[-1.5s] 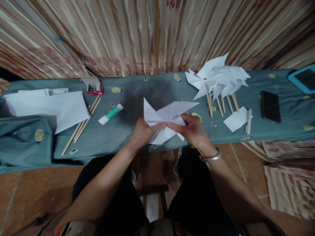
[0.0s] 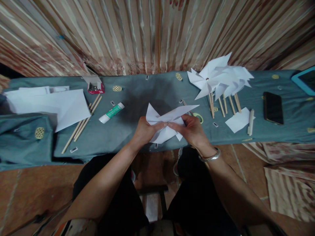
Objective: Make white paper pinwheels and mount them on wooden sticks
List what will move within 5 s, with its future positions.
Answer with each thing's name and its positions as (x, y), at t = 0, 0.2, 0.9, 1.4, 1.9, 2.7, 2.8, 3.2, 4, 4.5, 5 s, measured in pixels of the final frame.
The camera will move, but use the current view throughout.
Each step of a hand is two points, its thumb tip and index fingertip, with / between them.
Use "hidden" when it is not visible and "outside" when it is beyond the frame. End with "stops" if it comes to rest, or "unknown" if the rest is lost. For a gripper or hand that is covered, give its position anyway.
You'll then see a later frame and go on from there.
white paper pinwheel: (166, 123) (166, 123) (166, 123) (167, 122) (167, 123) (163, 124) (163, 125) (162, 126) (157, 125) (153, 124) (151, 127)
left hand: (168, 123)/(163, 121) (168, 124)/(163, 121) (168, 124)/(163, 121) (168, 124)/(164, 118) (168, 125)/(163, 119) (164, 128)/(161, 122) (164, 127)/(161, 120) (163, 128)/(161, 120) (157, 129)/(155, 121) (126, 118)/(134, 123) (93, 113)/(96, 107)
right hand: (167, 124)/(168, 122) (167, 124)/(169, 123) (166, 124)/(168, 123) (168, 123)/(169, 120) (167, 125)/(168, 122) (164, 127)/(164, 124) (164, 127)/(164, 124) (163, 127)/(163, 125) (157, 128)/(158, 125) (154, 126)/(157, 123) (152, 128)/(153, 128)

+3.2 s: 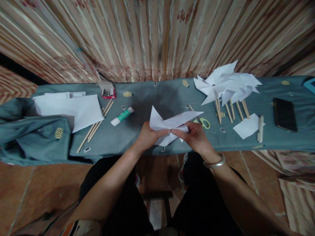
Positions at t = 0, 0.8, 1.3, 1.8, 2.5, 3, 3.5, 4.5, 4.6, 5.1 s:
white paper pinwheel: (170, 129) (165, 129) (162, 128) (159, 130) (161, 131) (162, 138) (172, 143) (174, 144) stops
wooden stick: (101, 121) (101, 121) (101, 121) (102, 120) (104, 120) (131, 124) (154, 138) (157, 141) stops
left hand: (171, 131)/(168, 124) (166, 132)/(163, 125) (137, 121)/(143, 125) (106, 116)/(109, 110) (105, 116)/(108, 114) (131, 123)/(135, 121) (157, 136)/(159, 136) (162, 140)/(163, 141) stops
right hand: (171, 131)/(171, 129) (166, 131)/(166, 128) (163, 130)/(165, 127) (160, 131)/(161, 131) (163, 132)/(164, 132) (166, 140)/(163, 141) (180, 143)/(172, 138) (182, 142)/(176, 137) stops

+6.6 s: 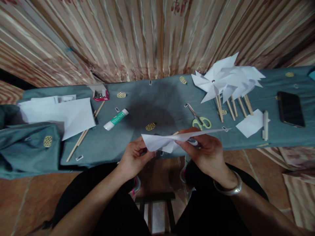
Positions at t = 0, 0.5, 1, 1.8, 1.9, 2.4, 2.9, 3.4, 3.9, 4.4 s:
white paper pinwheel: (172, 140) (174, 137) (174, 137) (168, 132) (167, 132) (166, 133) (164, 132) (165, 130) (173, 126) (173, 123)
wooden stick: (157, 147) (154, 148) (151, 157) (154, 162) (153, 162) (151, 163) (151, 163) (151, 161) hidden hidden
left hand: (157, 151)/(159, 150) (157, 149)/(161, 152) (160, 153)/(164, 153) (163, 151)/(159, 159) (162, 151)/(160, 157) (163, 152)/(163, 153) (161, 152)/(160, 155) (159, 151)/(157, 156) (162, 144)/(160, 149) (163, 143)/(162, 146)
right hand: (178, 140)/(176, 139) (176, 138)/(178, 140) (177, 137)/(181, 140) (170, 131)/(170, 130) (168, 131)/(168, 129) (166, 132)/(166, 130) (166, 133)/(165, 130) (166, 130)/(165, 127) (173, 127)/(173, 125) (174, 123)/(174, 122)

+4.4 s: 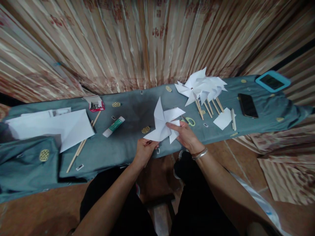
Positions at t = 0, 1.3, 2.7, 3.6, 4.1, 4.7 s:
white paper pinwheel: (165, 124) (164, 122) (167, 126) (172, 146) stops
wooden stick: hidden hidden (147, 137) (157, 144) stops
left hand: (159, 141)/(159, 144) (158, 138)/(158, 140) (155, 136)/(156, 131) (160, 144)/(159, 148) (162, 143)/(156, 150) (165, 145)/(158, 148)
right hand: (167, 124)/(166, 123) (165, 121)/(165, 120) (170, 127)/(170, 124) (182, 148)/(176, 140) stops

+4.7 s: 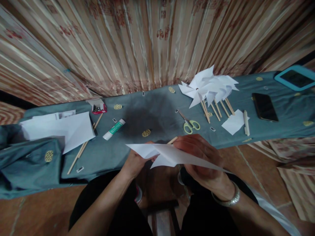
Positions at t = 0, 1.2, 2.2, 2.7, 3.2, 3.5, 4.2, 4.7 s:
white paper pinwheel: (168, 155) (170, 155) (169, 135) (172, 136) (173, 137) (177, 135) stops
left hand: (162, 152)/(156, 155) (164, 155)/(157, 157) (159, 153)/(160, 156) (158, 152)/(161, 146) stops
right hand: (183, 156)/(175, 149) (182, 153)/(173, 149) (169, 136)/(170, 134) (170, 137)/(172, 137) (169, 136)/(171, 136) (170, 136)/(172, 136) stops

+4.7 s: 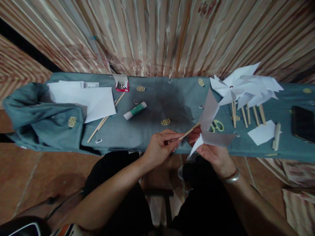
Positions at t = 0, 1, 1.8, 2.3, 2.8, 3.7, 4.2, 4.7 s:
white paper pinwheel: (206, 129) (206, 130) (207, 130) (192, 129) (187, 128) (192, 145) (195, 144) (195, 143)
wooden stick: (179, 139) (181, 140) (182, 140) (169, 145) (163, 140) (180, 141) stops
left hand: (182, 142)/(187, 137) (185, 142)/(188, 137) (186, 144)/(191, 138) (181, 145)/(185, 142) (175, 140)/(176, 139) (187, 147)/(176, 144) (184, 145)/(176, 148) (183, 146)/(177, 148)
right hand: (197, 129)/(200, 130) (198, 129)/(200, 130) (201, 130)/(201, 131) (193, 131)/(195, 132) (189, 129)/(190, 131) (204, 149)/(201, 138) (209, 149)/(205, 136) (208, 148)/(204, 137)

